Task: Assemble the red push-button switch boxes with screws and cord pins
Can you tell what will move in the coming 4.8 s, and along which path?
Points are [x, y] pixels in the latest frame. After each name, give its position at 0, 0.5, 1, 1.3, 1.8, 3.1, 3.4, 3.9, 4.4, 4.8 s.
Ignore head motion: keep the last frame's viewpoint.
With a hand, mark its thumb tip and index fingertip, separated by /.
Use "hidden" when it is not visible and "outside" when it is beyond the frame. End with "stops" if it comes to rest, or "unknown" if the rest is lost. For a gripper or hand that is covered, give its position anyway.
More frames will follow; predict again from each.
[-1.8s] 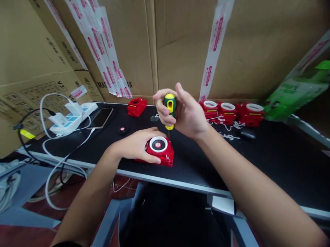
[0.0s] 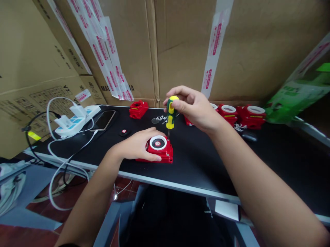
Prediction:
green and yellow screwdriver: [171, 114] [171, 113] [170, 113] [171, 114] [172, 114] [172, 114] [169, 112] [170, 118] [166, 114] [164, 110]
red push-button switch box: [157, 149] [157, 149] [157, 149] [157, 149] [156, 149] [157, 148] [157, 149] [157, 152] [160, 153] [163, 153]
right hand: [170, 105]/[170, 96] [166, 111]/[171, 97] [176, 107]/[168, 95] [172, 110]/[167, 95] [164, 115]/[170, 101] [173, 109]/[165, 101] [159, 109]/[165, 101] [169, 112]/[160, 102] [160, 107]/[158, 97] [156, 105]/[157, 96]

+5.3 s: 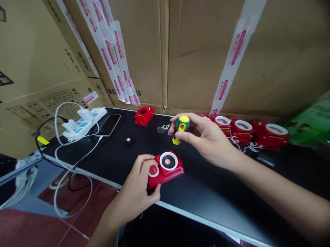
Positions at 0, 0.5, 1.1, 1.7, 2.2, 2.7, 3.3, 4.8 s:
green and yellow screwdriver: [180, 130] [188, 147] [185, 120] [174, 123] [173, 121] [185, 148] [189, 152] [199, 131]
red push-button switch box: [163, 169] [154, 157] [154, 150] [151, 161] [150, 161] [152, 161] [158, 164] [160, 172]
left hand: [154, 182]/[159, 164] [156, 181]/[149, 159] [149, 155]/[145, 135] [144, 168]/[142, 147] [146, 169]/[144, 146] [158, 164]/[157, 145] [164, 169]/[164, 159] [160, 182]/[160, 156]
right hand: [174, 131]/[172, 122] [180, 148]/[183, 150] [181, 123]/[186, 124] [174, 127]/[172, 123] [174, 127]/[174, 124] [187, 152]/[188, 154] [184, 156]/[182, 156] [192, 104]/[204, 127]

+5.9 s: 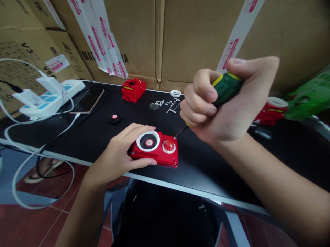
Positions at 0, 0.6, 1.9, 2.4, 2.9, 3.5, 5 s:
green and yellow screwdriver: [217, 96] [200, 98] [193, 104] [192, 104] [191, 104] [195, 101] [202, 99]
left hand: [156, 159]/[155, 131] [156, 160]/[155, 130] [154, 161]/[142, 133] [149, 152]/[156, 142] [151, 154]/[153, 140] [152, 155]/[152, 141] [151, 153]/[150, 143]
right hand: [222, 57]/[219, 96] outside/[199, 100] [200, 54]/[194, 87] [200, 55]/[192, 86] [194, 56]/[189, 87] [207, 50]/[183, 80] [269, 4]/[188, 94]

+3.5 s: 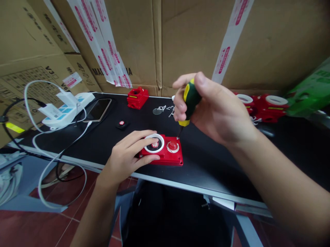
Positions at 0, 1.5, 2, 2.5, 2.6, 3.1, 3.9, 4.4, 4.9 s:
green and yellow screwdriver: [188, 105] [193, 103] [190, 107] [192, 103] [190, 104] [194, 102] [191, 104] [192, 101] [193, 102]
small silver screw: [178, 138] [179, 138] [179, 138] [180, 139] [179, 139] [184, 133] [181, 137] stops
right hand: [192, 69]/[178, 90] [230, 37]/[182, 101] [193, 73]/[194, 98] [227, 47]/[187, 98] [206, 69]/[190, 98] [220, 47]/[185, 99] [194, 78]/[187, 94] [214, 54]/[183, 89] [216, 48]/[182, 88]

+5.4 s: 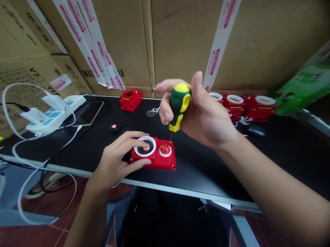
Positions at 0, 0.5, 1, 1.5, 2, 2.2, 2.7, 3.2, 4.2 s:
small silver screw: [171, 142] [168, 141] [167, 142] [167, 144] [162, 143] [161, 143] [162, 143] [165, 143] [168, 144]
right hand: [194, 61]/[158, 94] [174, 77]/[163, 102] [215, 53]/[172, 119] [175, 93]/[176, 95] [194, 71]/[169, 106] [182, 88]/[170, 99] [207, 49]/[174, 100] [212, 49]/[170, 101] [163, 97]/[176, 101]

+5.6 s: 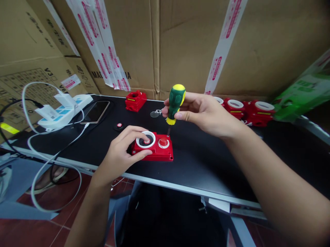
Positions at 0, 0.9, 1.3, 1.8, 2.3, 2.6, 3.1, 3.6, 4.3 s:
green and yellow screwdriver: [175, 106] [181, 107] [177, 108] [172, 106] [183, 82] [178, 97] [169, 106] [168, 109] [183, 138]
red push-button switch box: [154, 146] [154, 147] [154, 148] [159, 155] [146, 144] [139, 134] [141, 134] [140, 135] [146, 139]
left hand: [149, 148]/[147, 142] [148, 148]/[147, 144] [150, 150]/[147, 144] [156, 160]/[149, 157] [143, 148]/[137, 142] [136, 137]/[132, 131] [137, 137]/[133, 131] [137, 137]/[133, 131] [143, 146]/[140, 136]
right hand: [174, 115]/[167, 106] [181, 104]/[169, 94] [179, 97]/[169, 95] [164, 98]/[167, 97] [167, 73]/[169, 76] [176, 102]/[178, 103] [168, 110]/[169, 110] [168, 112]/[169, 111] [168, 140]/[165, 139]

